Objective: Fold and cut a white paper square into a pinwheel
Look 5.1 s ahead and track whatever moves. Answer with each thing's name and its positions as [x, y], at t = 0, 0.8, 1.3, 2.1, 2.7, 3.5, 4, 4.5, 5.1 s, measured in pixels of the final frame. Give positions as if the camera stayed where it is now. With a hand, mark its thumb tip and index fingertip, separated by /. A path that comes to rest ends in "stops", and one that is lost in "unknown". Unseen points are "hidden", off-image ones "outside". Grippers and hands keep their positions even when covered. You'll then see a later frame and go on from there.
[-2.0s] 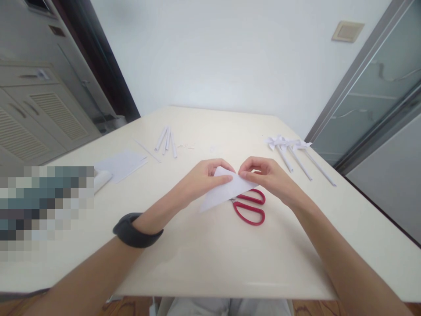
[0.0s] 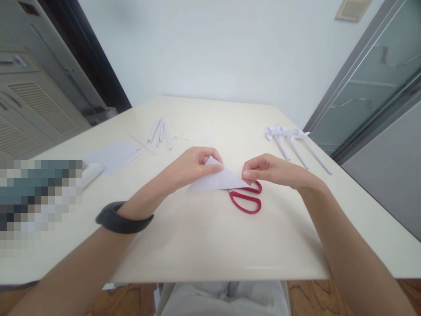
white folded paper square: [217, 179] [215, 179] [214, 181] [218, 169] [223, 153] [223, 175] [225, 169] [223, 164] [220, 167]
left hand: [223, 167]/[222, 169] [220, 169]/[218, 171] [220, 169]/[218, 173] [222, 152]/[222, 158] [220, 164]/[228, 155] [225, 174]/[229, 166] [225, 164]/[226, 160] [224, 156]/[226, 156] [221, 155]/[228, 154]
right hand: [245, 179]/[251, 188] [247, 183]/[247, 189] [245, 175]/[247, 180] [240, 169]/[236, 167] [242, 156]/[238, 158] [236, 157]/[235, 172] [233, 166]/[233, 164] [233, 164]/[231, 155] [239, 164]/[226, 161]

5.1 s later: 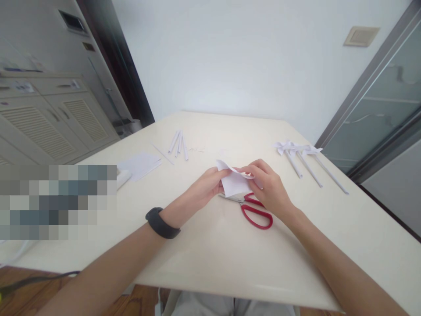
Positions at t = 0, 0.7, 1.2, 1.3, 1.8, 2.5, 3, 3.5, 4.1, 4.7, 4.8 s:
white folded paper square: [235, 181] [237, 184] [245, 198] [245, 197] [249, 194] [246, 183] [246, 189] [248, 194] [245, 199] [239, 183] [237, 182]
left hand: [236, 170]/[242, 169] [238, 185]/[244, 175] [247, 189]/[245, 195] [247, 190]/[243, 195] [240, 199]/[243, 195] [238, 189]/[240, 186] [237, 196]/[240, 193] [238, 200]/[243, 196] [241, 200]/[243, 199] [237, 178]/[237, 173] [236, 175]/[235, 170]
right hand: [253, 179]/[240, 175] [261, 180]/[247, 176] [244, 198]/[244, 197] [246, 198]/[248, 199] [249, 193]/[250, 197] [250, 181]/[259, 185] [249, 179]/[256, 189] [246, 181]/[248, 185] [245, 183]/[247, 190] [248, 174]/[247, 178] [244, 180]/[242, 184]

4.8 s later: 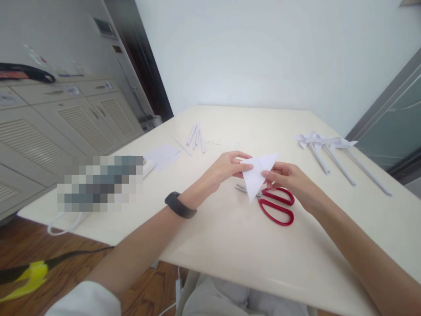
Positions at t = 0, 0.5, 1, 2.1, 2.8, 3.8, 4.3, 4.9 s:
white folded paper square: [256, 173] [259, 166] [259, 165] [260, 159] [259, 162] [276, 151] [260, 160] [265, 155]
left hand: [255, 166]/[254, 160] [263, 180]/[267, 172] [262, 181]/[265, 174] [263, 175]/[263, 170] [264, 180]/[265, 173] [260, 168]/[257, 160] [267, 174]/[268, 165] [266, 170]/[263, 163]
right hand: [263, 171]/[261, 175] [261, 169]/[262, 176] [265, 172]/[265, 176] [280, 169]/[286, 175] [262, 172]/[263, 186] [283, 157]/[288, 167] [265, 169]/[271, 179] [269, 164]/[278, 178]

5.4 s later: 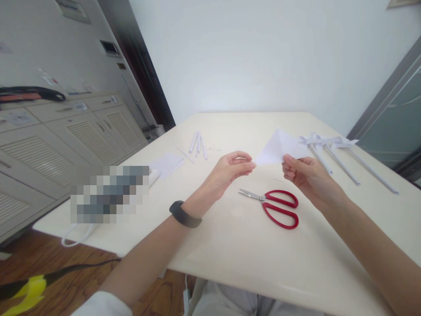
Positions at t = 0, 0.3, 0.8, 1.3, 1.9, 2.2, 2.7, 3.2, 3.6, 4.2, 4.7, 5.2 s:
white folded paper square: [281, 148] [279, 150] [258, 173] [258, 174] [263, 175] [262, 175] [261, 179] [251, 174] [252, 169] [261, 179] [269, 175] [272, 178]
left hand: [257, 165]/[252, 161] [243, 153]/[243, 149] [249, 152]/[259, 157] [254, 162]/[255, 156] [262, 173]/[260, 169] [264, 169]/[262, 168] [263, 175]/[262, 168] [254, 168]/[260, 161] [253, 165]/[255, 156] [263, 182]/[266, 171] [260, 178]/[258, 177] [262, 181]/[258, 181]
right hand: [285, 158]/[291, 171] [284, 158]/[289, 170] [266, 178]/[273, 186] [268, 176]/[268, 179] [275, 163]/[263, 169] [269, 170]/[265, 171] [267, 174]/[265, 168] [266, 180]/[256, 171] [275, 180]/[257, 168] [263, 181]/[263, 178] [270, 175]/[274, 180] [267, 182]/[266, 181]

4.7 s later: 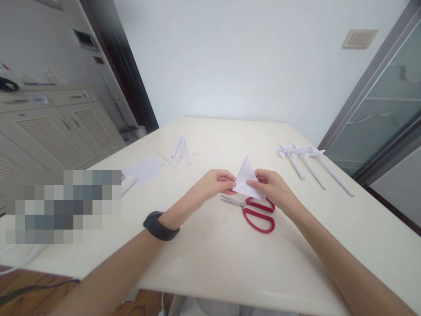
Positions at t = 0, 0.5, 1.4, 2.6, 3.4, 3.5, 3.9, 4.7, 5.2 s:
white folded paper square: [248, 182] [251, 185] [249, 183] [237, 185] [235, 189] [236, 188] [236, 189] [236, 188] [235, 185]
left hand: [240, 185]/[238, 184] [241, 188]/[238, 188] [238, 190]/[235, 185] [242, 181]/[239, 181] [242, 180]/[241, 182] [241, 180]/[242, 182] [238, 183]/[241, 183] [238, 182]/[240, 179] [238, 179]/[240, 176]
right hand: [250, 182]/[252, 187] [246, 188]/[246, 188] [252, 180]/[258, 182] [245, 181]/[244, 186] stops

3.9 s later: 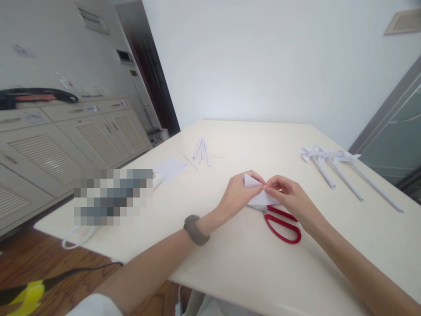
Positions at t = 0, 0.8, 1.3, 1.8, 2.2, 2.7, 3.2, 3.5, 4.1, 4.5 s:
white folded paper square: [259, 192] [261, 192] [259, 188] [261, 191] [260, 189] [249, 176] [248, 173] [256, 183] [244, 170] [259, 182]
left hand: [263, 187]/[265, 187] [262, 186]/[264, 183] [263, 183]/[265, 179] [263, 185]/[266, 179] [263, 184]/[265, 177] [256, 173]/[253, 165] [254, 168]/[250, 162] [262, 180]/[261, 175] [252, 165]/[246, 162] [256, 170]/[253, 165]
right hand: [268, 188]/[268, 191] [269, 189]/[272, 194] [269, 188]/[270, 192] [269, 186]/[273, 192] [271, 188]/[276, 194] [269, 192]/[272, 193] [277, 186]/[277, 189] [271, 186]/[269, 188] [277, 182]/[275, 185] [279, 183]/[278, 185]

